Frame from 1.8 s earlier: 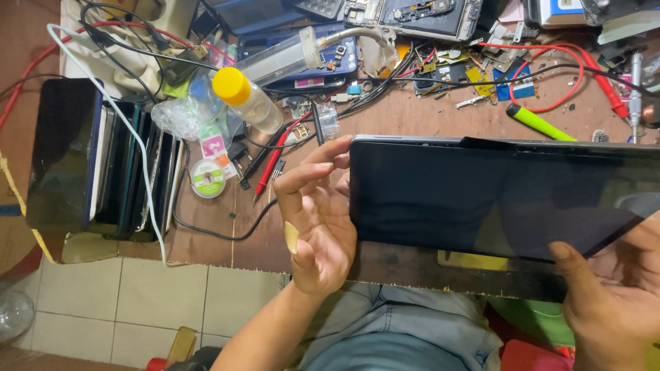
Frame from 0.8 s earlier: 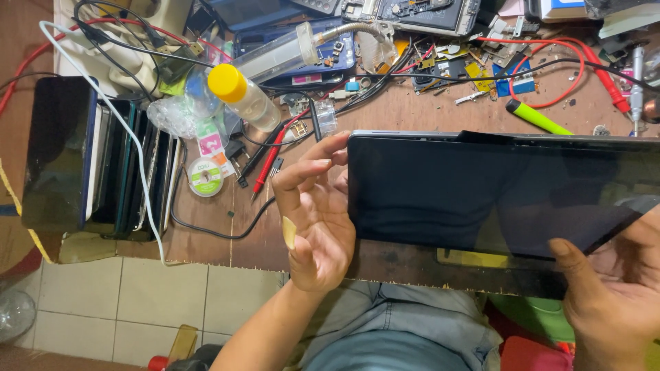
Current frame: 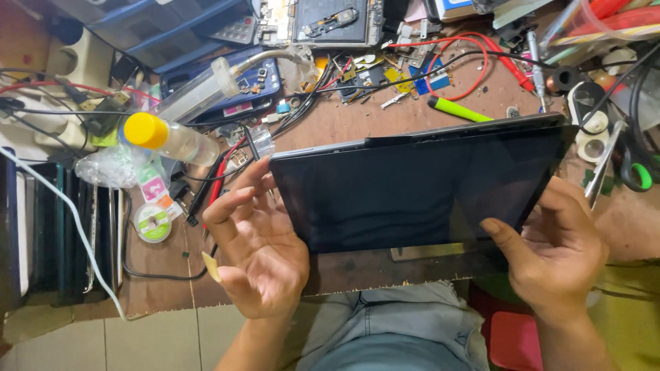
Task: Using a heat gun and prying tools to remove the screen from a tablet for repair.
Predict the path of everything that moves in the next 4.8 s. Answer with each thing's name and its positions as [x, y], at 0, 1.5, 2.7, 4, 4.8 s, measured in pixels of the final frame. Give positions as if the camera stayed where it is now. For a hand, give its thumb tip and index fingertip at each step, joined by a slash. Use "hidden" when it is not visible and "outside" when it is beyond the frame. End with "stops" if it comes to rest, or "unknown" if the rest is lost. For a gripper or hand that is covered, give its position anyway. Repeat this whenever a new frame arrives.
tablet screen panel: [415, 192] [417, 193] [405, 215] [394, 210] [424, 213]
left hand: [225, 270]/[250, 200] [220, 256]/[250, 194] [320, 215]/[316, 194] [295, 222]/[307, 198] [339, 212]/[346, 195]
right hand: [492, 219]/[528, 193] [489, 222]/[519, 194] [482, 228]/[508, 192] [472, 219]/[501, 189] [504, 217]/[527, 193]

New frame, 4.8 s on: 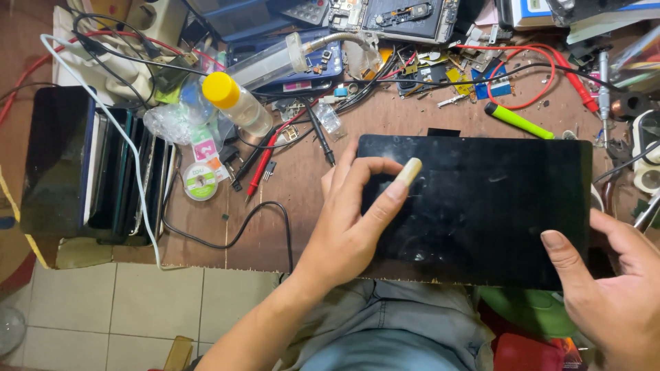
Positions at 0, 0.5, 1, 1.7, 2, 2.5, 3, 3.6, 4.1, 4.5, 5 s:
tablet screen panel: [473, 209] [450, 204] [442, 194] [452, 192] [460, 186] [504, 179] [491, 180] [500, 182] [514, 191] [521, 187] [475, 186]
left hand: [400, 191]/[402, 178] [377, 181]/[387, 164] [372, 180]/[378, 166] [357, 177]/[363, 164] [384, 202]/[376, 170] [444, 265]/[422, 177] [399, 228]/[442, 181] [403, 220]/[432, 178] [411, 217]/[386, 157] [389, 231]/[413, 169] [415, 220]/[407, 172]
right hand: [550, 228]/[577, 209] [517, 232]/[560, 206] [500, 248]/[543, 206] [513, 230]/[545, 195] [549, 227]/[562, 191] outside/[589, 169] [603, 220]/[601, 166] [613, 219]/[617, 176] [630, 235]/[648, 189] outside [629, 173]/[590, 142]

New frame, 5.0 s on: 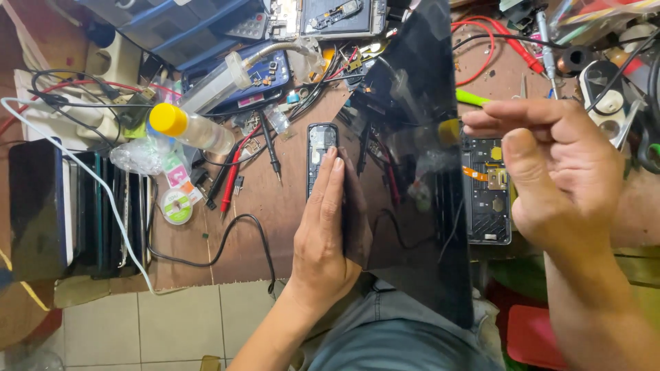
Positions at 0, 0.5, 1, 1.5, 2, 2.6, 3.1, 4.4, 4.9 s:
tablet screen panel: [407, 170] [423, 177] [405, 166] [386, 166] [394, 172] [404, 171] [396, 171] [347, 173] [309, 90]
tablet body with battery: [480, 188] [493, 195] [465, 177] [415, 211] stops
left hand: [361, 211]/[338, 168] [361, 215]/[344, 169] [354, 214]/[334, 171] [344, 210]/[339, 172] [352, 213]/[331, 173] [352, 211]/[333, 172] [353, 214]/[333, 172] [335, 215]/[331, 177] [317, 180]/[309, 139]
right hand: [530, 135]/[506, 109] [497, 151]/[505, 120] [481, 141]/[477, 114] [410, 152]/[409, 141] [397, 150]/[389, 127] [409, 154]/[398, 141] [389, 154]/[384, 89] [385, 138]/[394, 127] [482, 91]/[423, 62]

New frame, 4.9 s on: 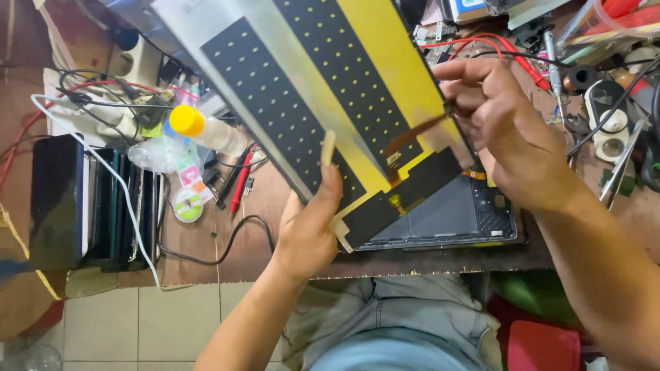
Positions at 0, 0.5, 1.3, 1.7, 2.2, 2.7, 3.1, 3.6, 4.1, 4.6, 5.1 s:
tablet screen panel: [325, 98] [440, 64] [418, 90] [418, 95] [418, 94] [406, 72] [365, 57] [394, 106] [454, 60] [450, 150] [424, 190]
left hand: [328, 184]/[321, 145] [385, 145]/[407, 133] [372, 101]/[384, 78] [371, 102]/[385, 81] [373, 102]/[387, 84] [372, 109]/[370, 72] [373, 124]/[353, 85] [388, 159]/[410, 145] [185, 182]/[279, 94] [399, 170]/[350, 84] [465, 285]/[507, 164]
right hand: [491, 105]/[435, 76] [442, 91]/[488, 15] [439, 96]/[467, 34] [444, 102]/[461, 32] [449, 105]/[465, 36] [462, 105]/[474, 33] [467, 126]/[477, 57] [539, 49]/[554, 29] outside [572, 89]/[563, 71] [514, 146]/[504, 135]

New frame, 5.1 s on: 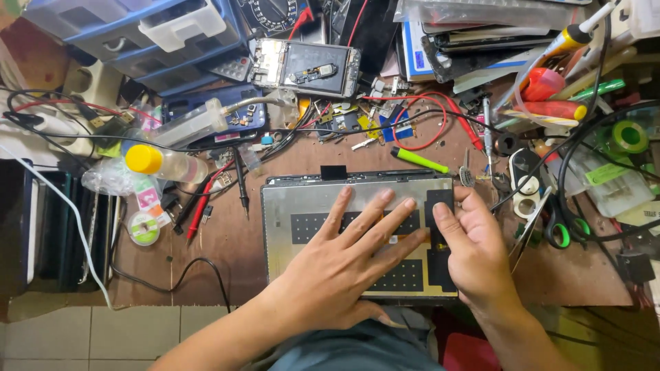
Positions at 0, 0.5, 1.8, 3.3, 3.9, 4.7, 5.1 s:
tablet screen panel: [361, 239] [346, 226] [322, 223] [328, 209] [327, 202] [347, 190] [356, 173]
left hand: [387, 328]/[423, 234] [401, 237]/[390, 144] [338, 201]/[343, 151] [380, 205]/[348, 160] [366, 192]/[332, 150] [369, 185]/[337, 107] [374, 355]/[390, 296]
right hand: [440, 206]/[435, 193] [426, 201]/[423, 188] [387, 257]/[389, 175] [406, 162]/[405, 138] [416, 173]/[423, 139] [427, 173]/[421, 133] [438, 164]/[433, 125]

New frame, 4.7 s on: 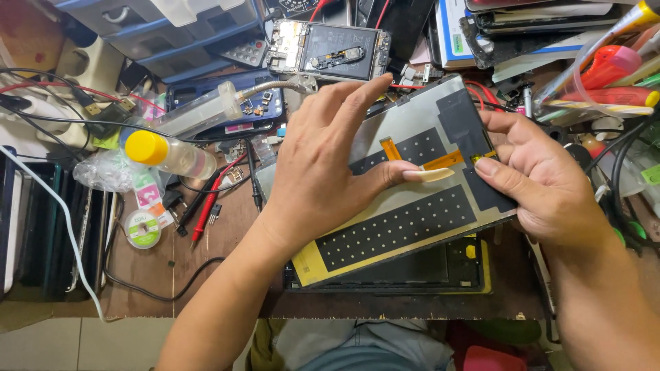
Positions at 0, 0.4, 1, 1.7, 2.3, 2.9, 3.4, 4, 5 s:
tablet screen panel: [387, 183] [392, 166] [371, 198] [348, 212] [327, 159] [332, 136] [330, 143] [346, 135] [358, 140]
left hand: [420, 176]/[385, 81] outside/[475, 313] [395, 260]/[403, 237] [366, 237]/[387, 210] [371, 181]/[410, 158] [376, 162]/[413, 142] [383, 165]/[422, 147] [370, 165]/[405, 150] [369, 172]/[418, 165]
right hand: [480, 165]/[469, 120] [495, 154]/[486, 109] [496, 199]/[484, 146] [469, 246]/[470, 239] [451, 192]/[460, 172] [440, 171]/[448, 152] [447, 159]/[450, 151] [470, 143]/[472, 122] [465, 168]/[462, 144]

